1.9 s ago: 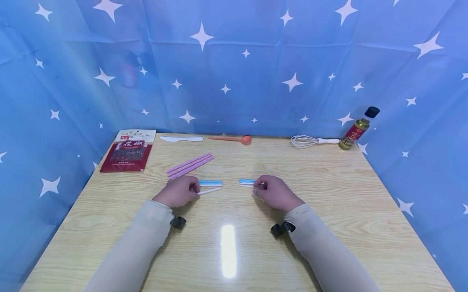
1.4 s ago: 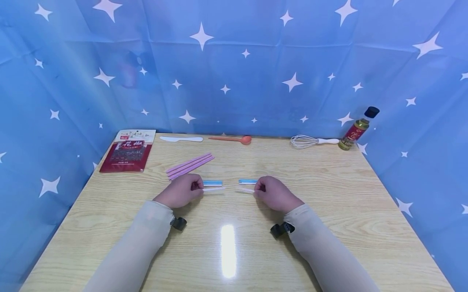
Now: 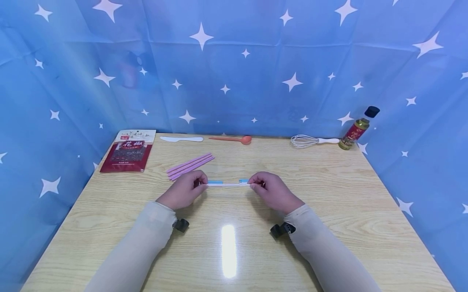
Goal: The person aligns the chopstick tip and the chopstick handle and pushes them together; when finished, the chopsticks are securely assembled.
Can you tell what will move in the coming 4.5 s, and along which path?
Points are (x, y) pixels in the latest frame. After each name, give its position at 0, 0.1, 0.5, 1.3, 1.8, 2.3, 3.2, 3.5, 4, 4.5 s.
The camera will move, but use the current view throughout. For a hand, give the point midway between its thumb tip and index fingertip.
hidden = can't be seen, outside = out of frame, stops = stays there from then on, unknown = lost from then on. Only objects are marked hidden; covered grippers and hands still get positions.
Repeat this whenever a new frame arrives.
white chopstick handle: (215, 186) (214, 183) (215, 182) (215, 183) (209, 177) (188, 176) (182, 174) stops
white chopstick tip: (241, 185) (241, 183) (242, 182) (242, 183) (238, 177) (208, 167) (204, 163) stops
left hand: (213, 186) (213, 184) (213, 184) (214, 185) (206, 178) (186, 179) (204, 184) (208, 188) stops
right hand: (256, 186) (256, 185) (257, 184) (258, 185) (260, 181) (259, 182) (259, 188) (259, 189) (262, 190) (266, 194)

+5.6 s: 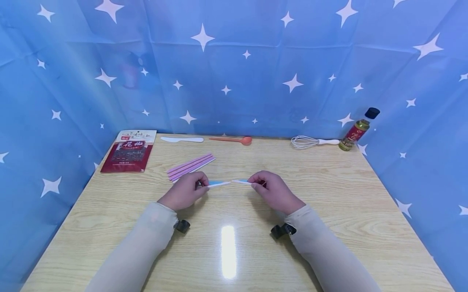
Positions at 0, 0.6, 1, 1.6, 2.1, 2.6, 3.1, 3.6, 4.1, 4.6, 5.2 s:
white chopstick handle: (217, 185) (216, 184) (216, 185) (217, 182) (216, 182) (210, 174) (192, 177) (186, 177) hidden hidden (184, 177)
white chopstick tip: (246, 183) (243, 184) (243, 185) (244, 182) (244, 183) (238, 174) (212, 168) (206, 164) stops
blue chopstick handle: (213, 183) (213, 183) (213, 183) (213, 183) (213, 183) (213, 183) (213, 183) (213, 183) (213, 183) (210, 184) (208, 193)
blue chopstick tip: (248, 183) (248, 183) (248, 183) (248, 183) (248, 183) (248, 183) (248, 183) (248, 183) (248, 183) (250, 183) (254, 196)
left hand: (214, 188) (214, 186) (215, 185) (215, 183) (214, 183) (203, 175) (187, 181) (183, 182) (206, 185) (206, 186) (203, 194)
right hand: (256, 184) (256, 185) (256, 186) (258, 183) (257, 184) (259, 177) (259, 177) (259, 177) (260, 185) (258, 187) (264, 197)

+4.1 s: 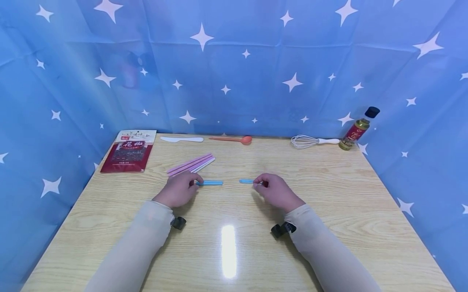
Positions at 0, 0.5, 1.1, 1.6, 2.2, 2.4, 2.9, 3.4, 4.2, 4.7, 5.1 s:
blue chopstick handle: (210, 184) (210, 184) (208, 192) (217, 185) (217, 187) (217, 186) (218, 187) (218, 187) (198, 176) (189, 178) (191, 174)
blue chopstick tip: (249, 182) (250, 182) (253, 196) (246, 184) (244, 185) (244, 184) (244, 185) (244, 186) (217, 168) (208, 165) (207, 165)
left hand: (206, 185) (206, 186) (203, 194) (212, 187) (214, 188) (215, 188) (217, 188) (217, 189) (192, 180) (185, 186) (203, 180)
right hand: (260, 185) (258, 186) (264, 197) (255, 185) (255, 185) (255, 184) (254, 186) (254, 187) (259, 180) stops

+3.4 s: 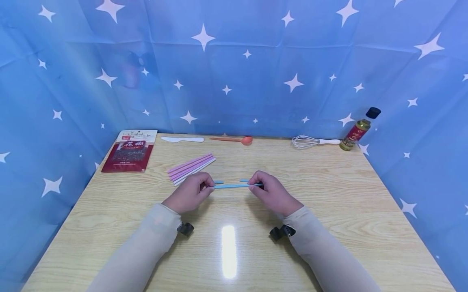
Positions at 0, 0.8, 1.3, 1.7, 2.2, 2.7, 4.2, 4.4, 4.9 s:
blue chopstick handle: (219, 187) (199, 176) (189, 177) stops
blue chopstick tip: (245, 186) (218, 168) (209, 166) stops
blue chopstick handle: (218, 182) (218, 182) (218, 182) (218, 182) (208, 181) (208, 181) (212, 192) (215, 188) (220, 184)
blue chopstick tip: (245, 181) (245, 181) (245, 181) (245, 181) (252, 187) (252, 196) (252, 197) (249, 188) (247, 183)
left hand: (218, 189) (192, 180) (186, 186) (204, 180) (207, 188) (207, 189) (208, 192) (211, 189) (215, 186)
right hand: (255, 187) (260, 180) (260, 180) (262, 181) (261, 189) (264, 197) (263, 198) (261, 192) (259, 187)

